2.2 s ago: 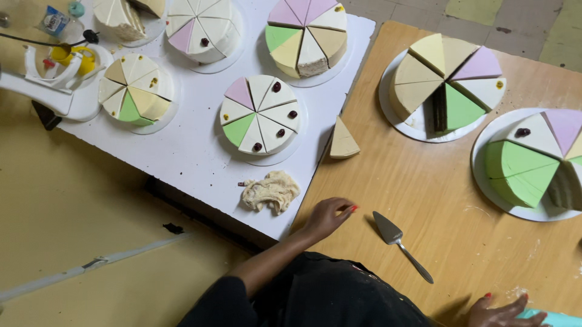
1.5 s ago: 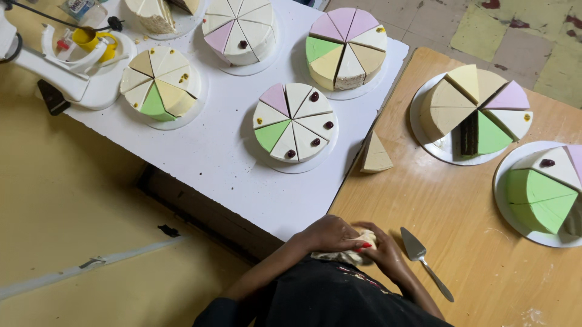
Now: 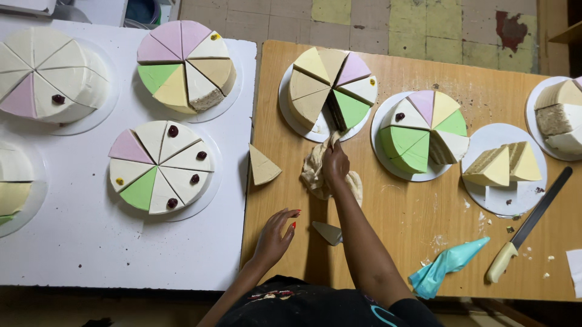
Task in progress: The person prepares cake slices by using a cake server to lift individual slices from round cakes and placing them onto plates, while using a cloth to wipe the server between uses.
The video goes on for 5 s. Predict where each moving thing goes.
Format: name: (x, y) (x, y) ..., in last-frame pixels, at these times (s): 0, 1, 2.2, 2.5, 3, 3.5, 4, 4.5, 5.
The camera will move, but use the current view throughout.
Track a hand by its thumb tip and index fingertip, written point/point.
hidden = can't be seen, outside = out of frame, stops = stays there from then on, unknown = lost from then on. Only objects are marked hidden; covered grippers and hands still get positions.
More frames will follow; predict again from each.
cream wiping cloth: (320, 171) (311, 235) (191, 251) stops
turquoise piping bag: (446, 267) (446, 267) (346, 182) (339, 171) (364, 201) (473, 239) (472, 243) stops
round white cherry cake on board: (160, 167) (160, 167) (160, 167) (160, 167) (160, 167) (160, 167) (160, 167) (171, 170) (145, 170)
left hand: (292, 226)/(298, 212) (330, 239)/(317, 205) (190, 281)/(163, 266) (183, 292)/(157, 280) unknown
right hand: (330, 149)/(334, 141) (334, 237)/(319, 229) (340, 169)/(341, 166) (336, 157)/(335, 157) (361, 194)/(362, 180) (467, 234)/(491, 231) (300, 209)/(289, 200) (237, 182)/(230, 168) (248, 220)/(243, 213)

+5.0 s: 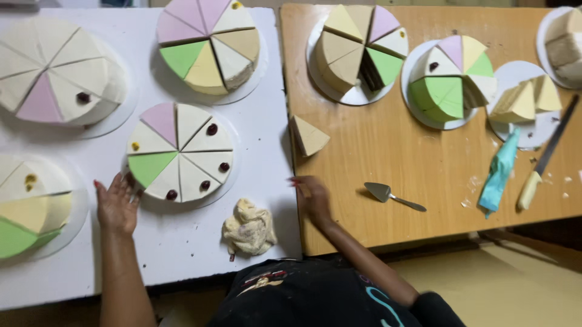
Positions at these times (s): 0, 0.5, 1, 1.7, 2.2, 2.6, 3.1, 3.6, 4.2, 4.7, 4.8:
cream wiping cloth: (249, 229) (249, 225) (195, 232) (192, 239) stops
metal cake server: (389, 195) (384, 194) (270, 168) (242, 171) (317, 182) (386, 145) (371, 107) (366, 106) (367, 104) (381, 130) (387, 145)
white cake slice with cherry: (211, 163) (211, 163) (211, 163) (215, 165) (302, 166) (392, 120) (381, 79) (379, 72) (380, 71) (377, 75) (377, 75)
left hand: (94, 183)/(119, 172) (261, 242)/(254, 221) (210, 247)/(208, 232) (238, 216)/(227, 199) (282, 196)/(272, 159) (368, 139)/(360, 121) (363, 122)/(354, 111) (350, 102)/(360, 109) (354, 104)/(353, 114) (355, 108)/(352, 118) (356, 109)/(354, 118)
right hand: (304, 183)/(296, 177) (397, 207)/(394, 205) (290, 181)/(280, 176) (260, 175)/(252, 172) (330, 196)/(320, 188) (388, 163)/(379, 155) (372, 123)/(365, 118) (370, 116)/(363, 109) (372, 117)/(364, 111) (392, 149)/(382, 143) (400, 166)/(389, 160)

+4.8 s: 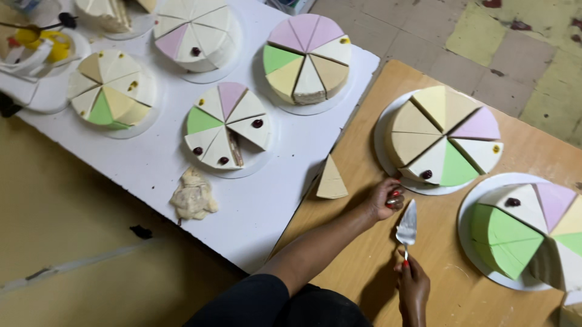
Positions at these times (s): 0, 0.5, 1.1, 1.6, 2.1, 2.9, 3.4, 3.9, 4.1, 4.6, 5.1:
cream wiping cloth: (193, 196) (193, 196) (217, 189) (233, 200) (229, 206) (229, 201) (228, 203) (221, 197) (224, 197) (222, 195) (230, 218)
metal cake server: (406, 235) (407, 286) (458, 321) (456, 320) (456, 320) (456, 320) (456, 320) (456, 320) (456, 320) (384, 270) (244, 226)
turquoise piping bag: outside outside outside outside (463, 326) (278, 178) (410, 296) outside outside stops
left hand: (400, 182)/(393, 189) (319, 247)/(316, 247) (214, 200)/(213, 193) (233, 219)/(227, 200) (232, 219)/(222, 203) (230, 216)/(221, 196) (218, 200)/(224, 205) (227, 211)/(226, 192) (227, 207)/(226, 196) (226, 208)/(222, 196) (200, 213)/(206, 206)
right hand: (407, 265)/(401, 251) (410, 311)/(410, 307) outside outside outside (259, 180)/(274, 169) (393, 308)/(422, 294) outside outside (382, 298)/(378, 296) (264, 240)/(263, 242)

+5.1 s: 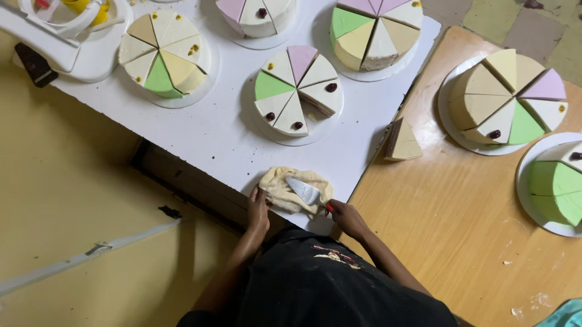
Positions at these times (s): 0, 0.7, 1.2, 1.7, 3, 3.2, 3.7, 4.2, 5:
cream wiping cloth: (291, 190) (291, 181) (283, 181) (283, 181) (283, 181) (283, 181) (283, 181) (284, 184) (320, 182)
metal cake server: (311, 195) (345, 211) (427, 192) (407, 169) (325, 129) (324, 129) (334, 132) (370, 188) (382, 220)
tan cake slice: (403, 143) (403, 143) (403, 143) (391, 142) (316, 112) (315, 112) (316, 116) stops
left hand: (267, 183)/(268, 178) (295, 206)/(294, 187) (406, 138)/(394, 128) (358, 148)/(368, 142) (318, 150)/(315, 139) (320, 148)/(316, 137) (322, 148)/(317, 138) (315, 188)/(309, 170) (330, 215)/(354, 202)
right hand: (329, 209)/(326, 211) (365, 224)/(358, 222) (424, 211)/(416, 209) (405, 187)/(398, 188) (344, 144)/(336, 148) (343, 144)/(335, 148) (350, 149)/(345, 152) (382, 209)/(372, 214) (354, 216)/(348, 223)

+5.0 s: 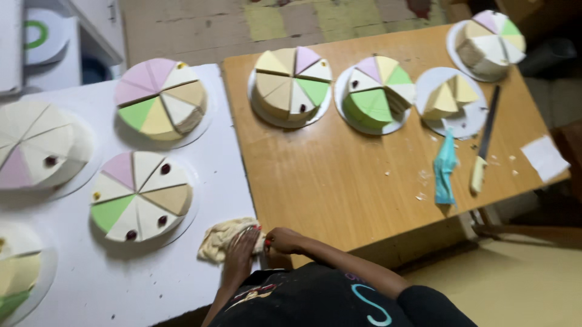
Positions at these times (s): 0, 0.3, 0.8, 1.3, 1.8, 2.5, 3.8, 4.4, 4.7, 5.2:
cream wiping cloth: (227, 239) (227, 237) (228, 235) (356, 197) (392, 169) (406, 174) (389, 171) (385, 170) (400, 168) (404, 165)
metal cake server: (268, 236) (270, 244) (334, 209) (337, 188) stops
left hand: (256, 256)/(260, 231) (243, 246)/(258, 234) (228, 233)/(226, 232) (359, 183)/(351, 185) (396, 171)/(392, 158) (411, 176)/(410, 173) (342, 148)/(340, 139) (343, 148)/(343, 139) (371, 158)/(363, 147) (378, 150)/(378, 153)
right hand: (268, 242)/(270, 250) (276, 246)/(276, 257) (347, 224)/(343, 231) (377, 191)/(371, 198) (410, 179)/(410, 175) (421, 160)/(413, 168) (395, 135)/(388, 127) (386, 134)/(379, 131) (405, 142)/(394, 142) (419, 150)/(417, 146)

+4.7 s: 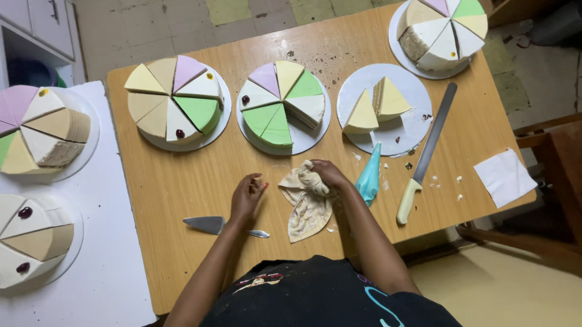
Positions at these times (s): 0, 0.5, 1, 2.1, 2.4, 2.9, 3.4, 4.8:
cream wiping cloth: (307, 198) (309, 196) (309, 215) (307, 182) (304, 180) (307, 189) (309, 204) (309, 204)
turquoise piping bag: (369, 177) (369, 177) (369, 177) (369, 177) (369, 177) (369, 177) (370, 183) (328, 171)
left hand: (266, 190)/(260, 175) (268, 183)/(267, 187) (305, 213)/(309, 211) (234, 179)/(234, 175) (234, 179)/(234, 174) (235, 180)/(235, 174) (220, 204)/(222, 192) (165, 253)/(170, 241)
right hand: (311, 169)/(302, 167) (330, 177)/(332, 170) (314, 197)/(308, 180) (313, 149)/(311, 143) (307, 145)/(305, 141) (301, 180)/(295, 177) (355, 185)/(385, 172) (327, 178)/(330, 157)

